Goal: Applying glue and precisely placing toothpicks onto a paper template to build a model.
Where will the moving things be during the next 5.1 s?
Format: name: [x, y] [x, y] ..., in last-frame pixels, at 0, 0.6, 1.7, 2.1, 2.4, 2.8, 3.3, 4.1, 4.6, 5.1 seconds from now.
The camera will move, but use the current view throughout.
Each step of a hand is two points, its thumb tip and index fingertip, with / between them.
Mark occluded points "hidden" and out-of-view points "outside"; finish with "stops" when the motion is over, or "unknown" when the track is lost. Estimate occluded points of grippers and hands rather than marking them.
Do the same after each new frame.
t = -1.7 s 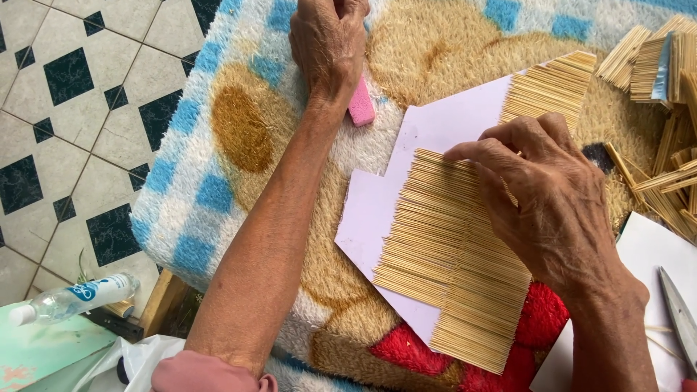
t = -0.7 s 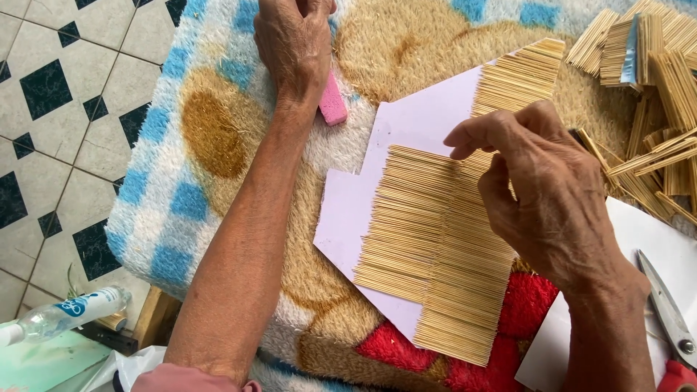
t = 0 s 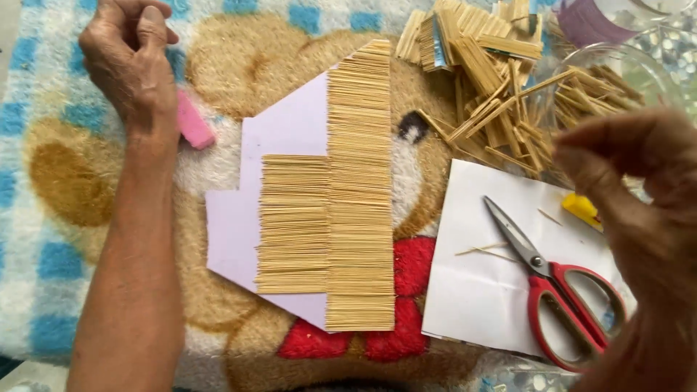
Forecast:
pink eraser block: [194, 122] [194, 122] [194, 122] [194, 122] [194, 122] [184, 117] [575, 277] [455, 248] [416, 216] [397, 216]
left hand: [153, 11]/[163, 5] [158, 26]/[162, 20] [177, 48]/[186, 68] [139, 22]/[143, 17] outside/[137, 3] [18, 1]/outside [129, 9]/[151, 24] [380, 260]/[362, 192] [380, 249]/[357, 181] [373, 244]/[351, 178]
right hand: [563, 162]/[580, 136] [567, 241]/[563, 234] [357, 331]/[375, 293] [422, 228]/[425, 217] [248, 141]/[254, 132] [193, 135]/[217, 112] [561, 307]/[595, 280] [457, 249]/[463, 204] [426, 212]/[428, 179] [400, 213]/[402, 183]

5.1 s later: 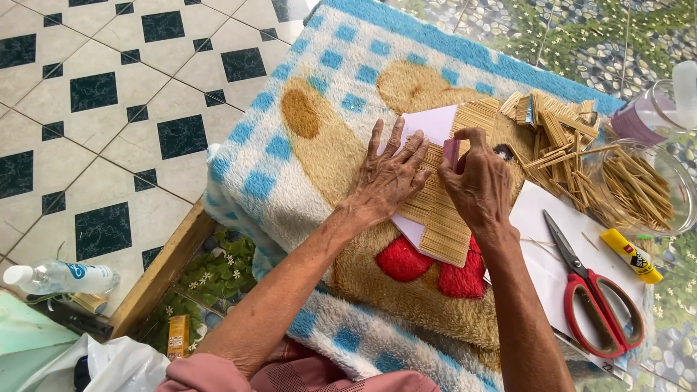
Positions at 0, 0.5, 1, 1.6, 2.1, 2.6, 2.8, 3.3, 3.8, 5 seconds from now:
pink eraser block: [451, 154] [448, 155] [448, 157] [474, 156] [478, 162] [481, 168] stops
left hand: [430, 173]/[427, 141] [429, 173]/[425, 140] [429, 172]/[425, 141] [433, 170]/[428, 142] [435, 175]/[432, 146] [433, 173]/[434, 144] [432, 175]/[434, 146] [432, 166]/[430, 144] [408, 96]/[416, 85] [410, 46]/[414, 51]
right hand: [450, 162]/[458, 138] [447, 160]/[456, 139] [445, 165]/[453, 140] [477, 165]/[488, 138] [473, 166]/[465, 130] [458, 178]/[468, 127] [457, 177]/[469, 126] [451, 173]/[466, 128] [450, 164]/[468, 127] [595, 209]/[604, 206]

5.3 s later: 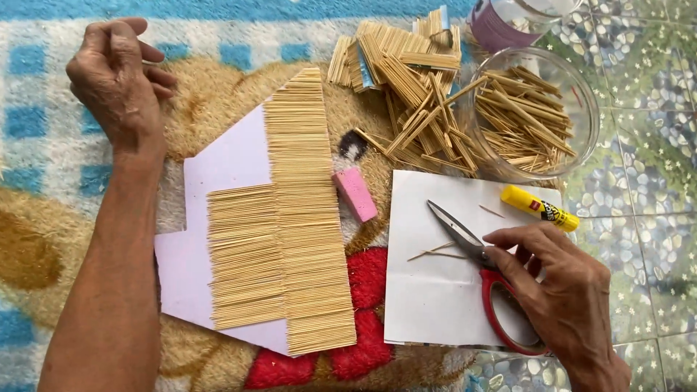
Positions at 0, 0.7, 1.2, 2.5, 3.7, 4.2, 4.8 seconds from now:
wooden toothpick: [444, 255] [444, 255] [444, 255] [436, 271] [412, 262] [432, 266] [428, 283]
left hand: [123, 26]/[145, 26] [128, 29]/[145, 31] [129, 39]/[147, 38] [127, 56]/[147, 70] [141, 52]/[159, 58] [136, 54]/[150, 47] [149, 53]/[153, 73]
right hand: [492, 258]/[489, 244] [539, 178]/[540, 177] [494, 284]/[502, 270] [459, 275]/[460, 271] [417, 277]/[409, 271] [433, 268]/[431, 259] [426, 298]/[429, 281]

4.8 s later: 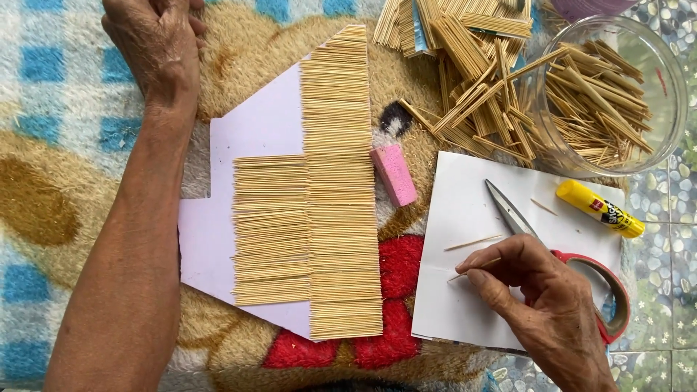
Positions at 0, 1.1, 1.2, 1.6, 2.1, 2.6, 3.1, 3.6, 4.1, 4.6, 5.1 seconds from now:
wooden toothpick: [470, 271] [482, 246] [478, 242] [459, 245] [481, 233] [496, 200] [507, 199] [507, 199] [507, 199] [507, 199] hidden
wooden toothpick: hidden hidden hidden hidden hidden hidden hidden hidden hidden [608, 143] [346, 161]
left hand: outside/[192, 0] outside outside outside outside outside outside outside outside outside outside
right hand: [470, 288]/[475, 270] [484, 272]/[480, 242] [482, 272]/[472, 246] [475, 272]/[471, 255] [498, 258]/[492, 240] [518, 224]/[518, 207] [634, 150]/[644, 146] [638, 125]/[644, 124] [607, 143]/[605, 152] [620, 153]/[612, 145] [381, 173]/[358, 165]

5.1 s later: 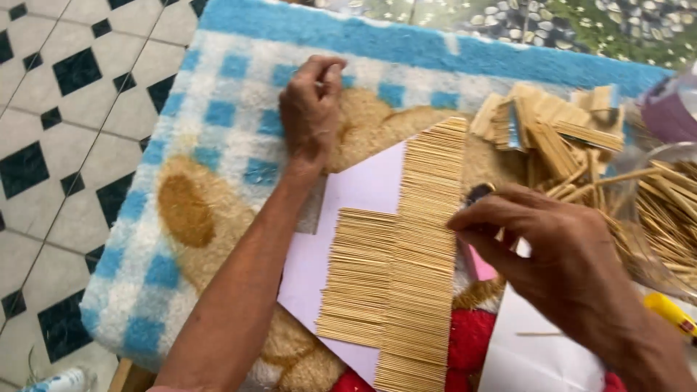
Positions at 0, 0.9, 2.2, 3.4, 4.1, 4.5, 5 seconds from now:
wooden toothpick: [444, 226] [361, 211] [362, 211] [360, 210] [360, 212] [359, 212] [364, 207]
right hand: [474, 243]/[455, 232] [381, 213]/[372, 213] [396, 220]/[387, 218] [396, 220]/[385, 217] [396, 223]/[385, 217] [399, 220]/[388, 220] [407, 215]/[391, 207]

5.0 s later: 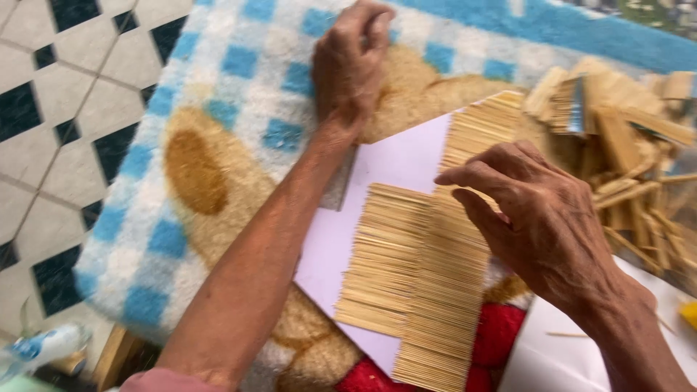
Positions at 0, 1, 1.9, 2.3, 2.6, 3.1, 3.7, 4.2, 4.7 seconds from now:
wooden toothpick: hidden hidden hidden outside outside [416, 187] [395, 182] [401, 183] [404, 184]
left hand: [382, 19]/[391, 14] [397, 7]/outside [398, 2]/outside [407, 2]/outside [412, 8]/[427, 3] [387, 26]/[393, 24] stops
right hand: [464, 199]/[445, 188] outside outside outside outside [439, 195]/[425, 191] [418, 191]/[405, 182] [429, 186]/[414, 181] [439, 186]/[423, 186]

